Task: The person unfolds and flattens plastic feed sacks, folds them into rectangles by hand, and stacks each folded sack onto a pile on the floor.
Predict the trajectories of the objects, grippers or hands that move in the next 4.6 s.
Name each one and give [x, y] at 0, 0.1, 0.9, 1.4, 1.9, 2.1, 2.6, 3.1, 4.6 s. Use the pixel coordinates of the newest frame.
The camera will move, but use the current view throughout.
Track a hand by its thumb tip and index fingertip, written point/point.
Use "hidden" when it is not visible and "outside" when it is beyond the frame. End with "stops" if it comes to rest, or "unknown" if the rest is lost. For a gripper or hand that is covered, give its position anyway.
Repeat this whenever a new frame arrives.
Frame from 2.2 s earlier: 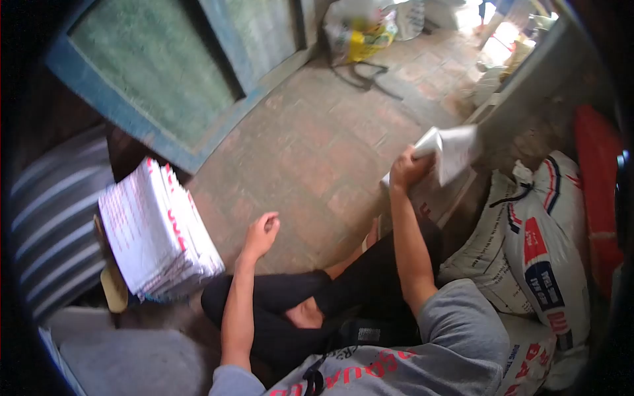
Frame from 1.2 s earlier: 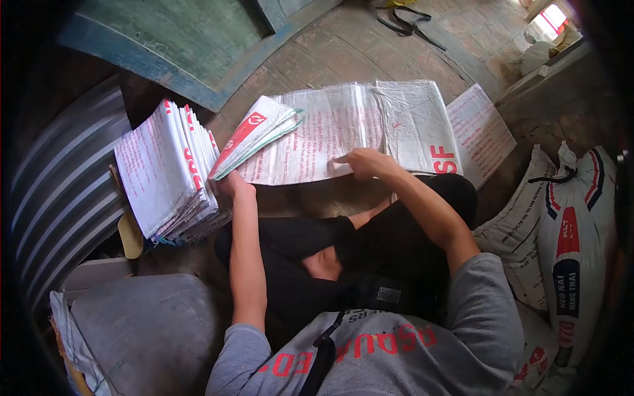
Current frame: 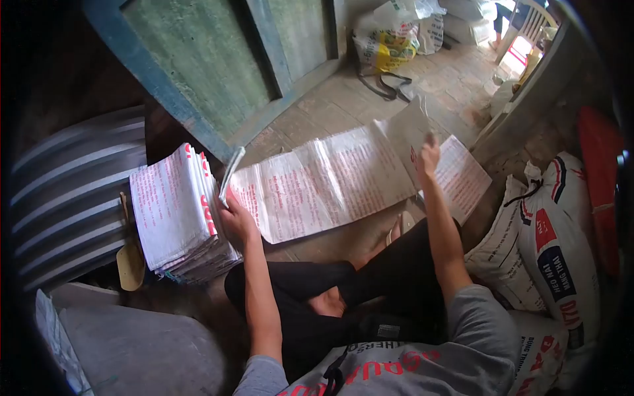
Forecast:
white feed sack with red band and 550SF print: [332, 183] [329, 182] [343, 175] [336, 182] [326, 182] [348, 169] [348, 180] [344, 177] [148, 211]
left hand: [227, 198]/[218, 200] [227, 198]/[222, 204] [319, 207]/[316, 195] [277, 227]/[268, 232] [281, 170]/[276, 168] [379, 204]/[368, 182] [341, 224]/[343, 226] [336, 216]/[336, 215] [167, 244]/[163, 246]
right hand: [428, 138]/[426, 132] [393, 148]/[388, 146] [376, 187]/[383, 166] [383, 187]/[394, 165] [373, 183]/[372, 175] [370, 155]/[367, 167] [371, 177]/[374, 173] [368, 171]/[374, 167] [392, 184]/[391, 175]

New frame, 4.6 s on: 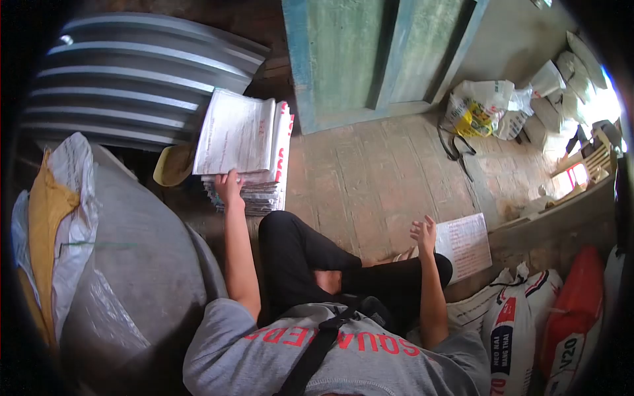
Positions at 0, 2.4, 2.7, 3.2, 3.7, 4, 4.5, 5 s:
left hand: [235, 167]/[226, 166] [192, 350]/[190, 364] [265, 349]/[265, 350] [280, 391]/[290, 378] [257, 392]/[267, 380] [240, 340]/[255, 338] [363, 348]/[369, 351] [354, 257]/[369, 265]
right hand: [422, 221]/[425, 215] [379, 350]/[389, 349] [403, 370]/[404, 370] [382, 377]/[381, 369] [371, 379]/[371, 366] [383, 370]/[386, 359] [465, 276]/[466, 277] [464, 260]/[467, 265]

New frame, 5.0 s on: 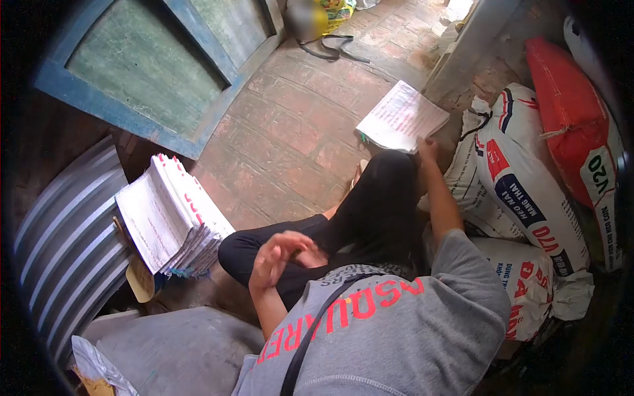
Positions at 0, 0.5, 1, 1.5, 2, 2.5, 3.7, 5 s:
white feed sack with red 562F print: [402, 118] [315, 113] [278, 152] [284, 151] [279, 149] [292, 152] [293, 149] [285, 161]
left hand: [276, 250]/[301, 241] [314, 162]/[295, 144] [223, 198]/[227, 199] [292, 183]/[266, 178] [234, 180]/[226, 181] [186, 210]/[186, 212] [264, 201]/[249, 200] [282, 189]/[274, 184]
right hand: [417, 136]/[424, 136] [315, 116]/[318, 109] [347, 99]/[343, 95] [299, 174]/[309, 150] [326, 120]/[335, 120] [421, 98]/[417, 99] [332, 171]/[319, 150] [312, 162]/[316, 155]

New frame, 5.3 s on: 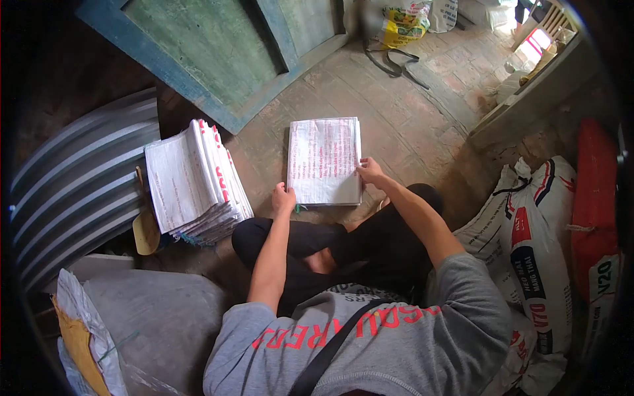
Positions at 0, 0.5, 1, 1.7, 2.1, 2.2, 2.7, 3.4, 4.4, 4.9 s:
white feed sack with red band and 550SF print: [182, 178] [182, 178] [182, 178] [182, 178] [182, 178] [177, 179] [178, 179] [321, 142] [328, 151] [331, 156]
white feed sack with red 562F print: [324, 161] [328, 159] [428, 143] [446, 160] [450, 164] stops
left hand: [291, 187]/[283, 183] [302, 185]/[301, 181] [309, 185]/[308, 182] [228, 197]/[224, 189] [210, 186]/[197, 186] [210, 188]/[201, 190] [209, 187]/[202, 190] [250, 157]/[243, 150] [254, 170]/[251, 172] [218, 170]/[219, 170]
right hand: [354, 168]/[359, 162] [356, 164]/[360, 163] [445, 159]/[446, 159] [463, 165]/[466, 164] [407, 138]/[402, 133] [393, 144]/[389, 140] [319, 192]/[314, 185] [379, 154]/[387, 128] [420, 124]/[418, 127] [449, 149]/[448, 154]

